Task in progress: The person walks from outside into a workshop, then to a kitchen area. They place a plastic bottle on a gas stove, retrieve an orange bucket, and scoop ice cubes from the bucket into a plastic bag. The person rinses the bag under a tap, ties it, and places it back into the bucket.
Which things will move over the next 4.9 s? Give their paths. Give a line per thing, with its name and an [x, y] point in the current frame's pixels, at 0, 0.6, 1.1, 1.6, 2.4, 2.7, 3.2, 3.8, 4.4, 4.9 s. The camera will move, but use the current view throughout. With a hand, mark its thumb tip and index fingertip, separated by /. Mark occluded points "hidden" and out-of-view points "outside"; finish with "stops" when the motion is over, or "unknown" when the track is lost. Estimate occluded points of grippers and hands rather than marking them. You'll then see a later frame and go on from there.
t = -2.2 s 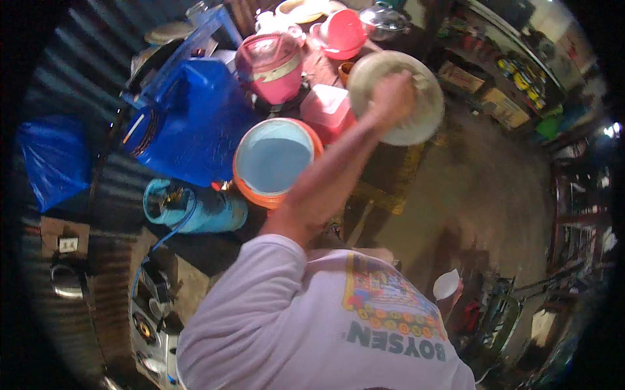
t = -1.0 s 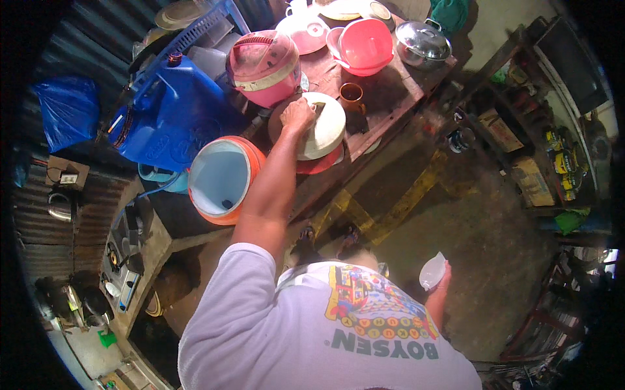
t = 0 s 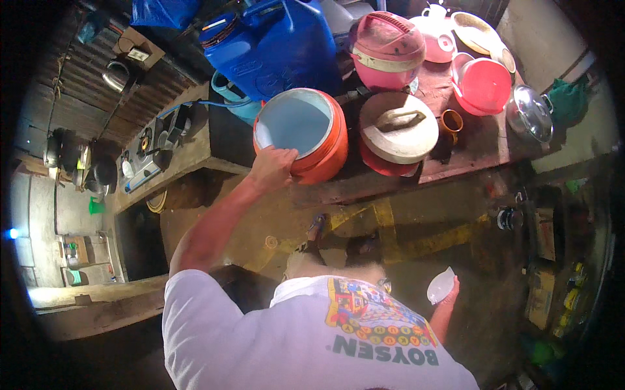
orange water cooler jug: [301, 136] [205, 202] [149, 237] [124, 244] [101, 249] [98, 249] [98, 247] [99, 248] [99, 249] [94, 241]
clear plastic ice bag: [440, 286] [418, 287] [334, 260] [236, 218] [167, 215] [161, 223] [152, 234] [143, 246] [144, 252] [158, 250]
left hand: [297, 180]/[292, 161] [217, 241]/[204, 224] [160, 246]/[152, 239] [131, 246]/[126, 245] [105, 252]/[103, 253] [100, 252]/[99, 251] [100, 250]/[102, 248] [101, 249]/[105, 246] [101, 250]/[105, 248] [93, 253]/[93, 248]
right hand: [458, 277]/[449, 272] [430, 279]/[428, 269] [329, 239]/[335, 234] [225, 196]/[233, 195] [160, 201]/[167, 199] [151, 208]/[158, 206] [143, 219]/[150, 218] [140, 239]/[147, 237] [141, 245]/[148, 242] [155, 242]/[164, 239]

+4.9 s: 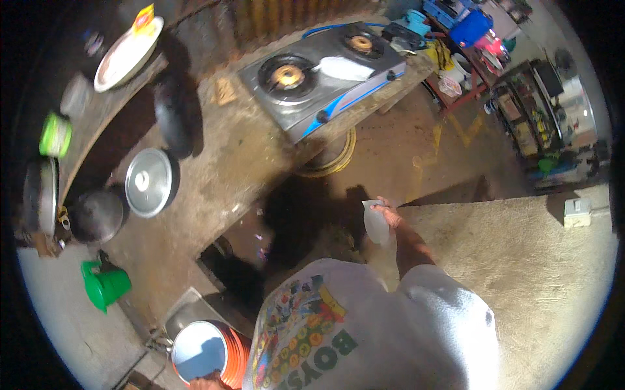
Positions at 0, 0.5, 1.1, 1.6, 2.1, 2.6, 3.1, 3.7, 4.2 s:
orange water cooler jug: [210, 355] [331, 201] [458, 96] [478, 79] [493, 64] [491, 59] stops
clear plastic ice bag: [376, 221] [412, 198] [462, 169] [481, 177] [494, 168] [513, 149] [518, 132] [524, 103] [519, 86]
left hand: [237, 389]/[215, 379] [340, 264]/[311, 245] [452, 115]/[452, 100] [475, 88]/[475, 79] [495, 71]/[492, 61] [494, 68]/[492, 59] [493, 72]/[491, 65] [515, 101]/[515, 85] [517, 96]/[514, 80]
right hand: [373, 208]/[377, 196] [416, 183]/[419, 176] [472, 162]/[474, 163] [491, 174]/[492, 182] [502, 167]/[504, 175] [520, 147]/[522, 154] [524, 130]/[525, 134] [524, 101]/[529, 101] [524, 89]/[526, 80]

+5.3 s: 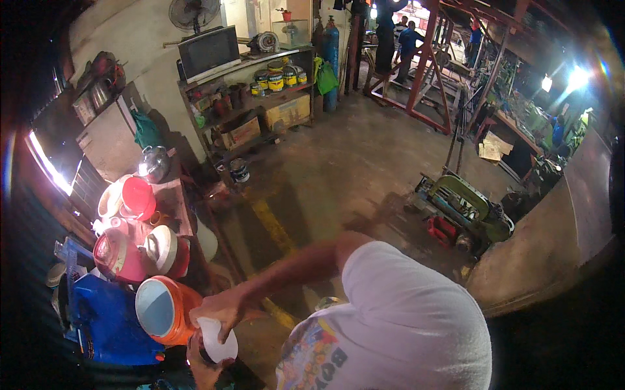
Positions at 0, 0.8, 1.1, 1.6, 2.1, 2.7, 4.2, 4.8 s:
clear plastic ice bag: [218, 339] [185, 351] [155, 351] [139, 332] [146, 325] [150, 322] [159, 326] [163, 320]
left hand: [231, 352]/[199, 330] [200, 367]/[167, 344] [167, 364]/[141, 340] [141, 343]/[127, 320] [154, 341]/[140, 316] [158, 310]/[157, 315] [158, 304]/[164, 313] [154, 300]/[160, 308]
right hand: [229, 344]/[202, 327] [184, 324]/[191, 325] [158, 322]/[166, 326] [149, 309]/[156, 312] [151, 308]/[157, 307] [153, 306]/[145, 296] [152, 320]/[151, 322] [149, 311]/[148, 313]

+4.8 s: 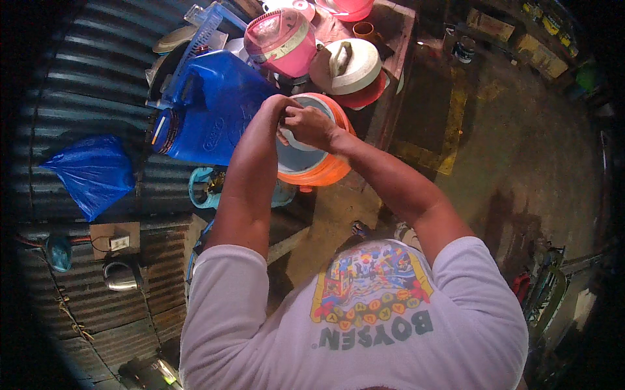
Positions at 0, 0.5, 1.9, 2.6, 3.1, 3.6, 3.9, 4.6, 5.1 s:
clear plastic ice bag: [296, 138] [300, 139] [263, 104] [267, 96] [248, 155] [273, 312] [297, 359] outside outside
left hand: [301, 108]/[300, 117] [303, 110]/[303, 116] [263, 142]/[250, 140] [269, 110]/[258, 98] [219, 160]/[225, 146] [254, 325]/[253, 315] [290, 375]/[283, 365] outside outside
right hand: [290, 128]/[286, 129] [289, 125]/[281, 124] [249, 80]/[253, 70] [261, 74]/[263, 73] [272, 143]/[260, 133] [227, 222]/[216, 224] outside [208, 356]/[198, 348] [217, 342]/[199, 334]

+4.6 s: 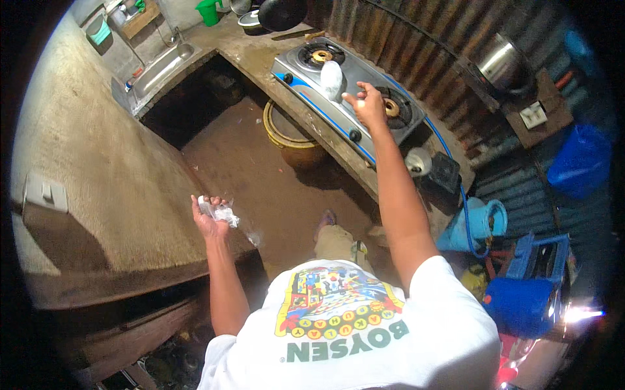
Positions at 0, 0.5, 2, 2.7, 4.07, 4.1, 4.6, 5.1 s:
clear plastic ice bag: [219, 212] [215, 128] [167, 59] hidden [169, 64] [169, 65] [231, 89] [312, 195]
clear plastic ice bag: [332, 80] [333, 81] [162, 51] [165, 55] [174, 51] [176, 51] [255, 95] [325, 232]
left hand: [191, 196]/[205, 201] [200, 111]/[208, 114] [156, 47]/[164, 48] [160, 52]/[165, 55] [172, 43]/[179, 47] [173, 41]/[181, 46] [256, 88]/[264, 101] [322, 238]/[320, 243]
right hand: [342, 96]/[358, 85] [321, 86]/[342, 66] [176, 43]/[177, 45] [172, 46]/[174, 48] [199, 42]/[205, 39] [200, 42]/[208, 40] [272, 76]/[283, 91] [350, 259]/[342, 250]

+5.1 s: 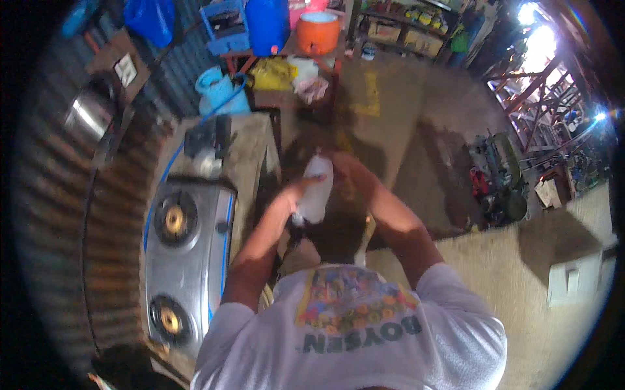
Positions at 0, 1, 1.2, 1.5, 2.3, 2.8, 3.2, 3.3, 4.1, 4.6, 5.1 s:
clear plastic ice bag: [298, 219] hidden hidden hidden hidden hidden hidden hidden [301, 3] hidden hidden
clear plastic ice bag: [314, 188] outside [317, 4] [319, 10] [316, 16] [315, 17] [314, 15] [314, 15] outside outside [273, 97]
left hand: [324, 178]/[326, 182] [325, 1]/outside [322, 3]/outside [315, 2]/[319, 2] [316, 7]/[314, 8] [315, 8]/[314, 7] [315, 4]/[313, 4] [316, 2]/[314, 2] outside outside [268, 101]/[257, 104]
right hand: [319, 150]/[316, 165] outside outside [321, 5]/[318, 2] [310, 15]/[312, 11] [311, 12]/[312, 11] [309, 8]/[312, 9] [309, 9]/[311, 9] outside outside [282, 91]/[270, 94]

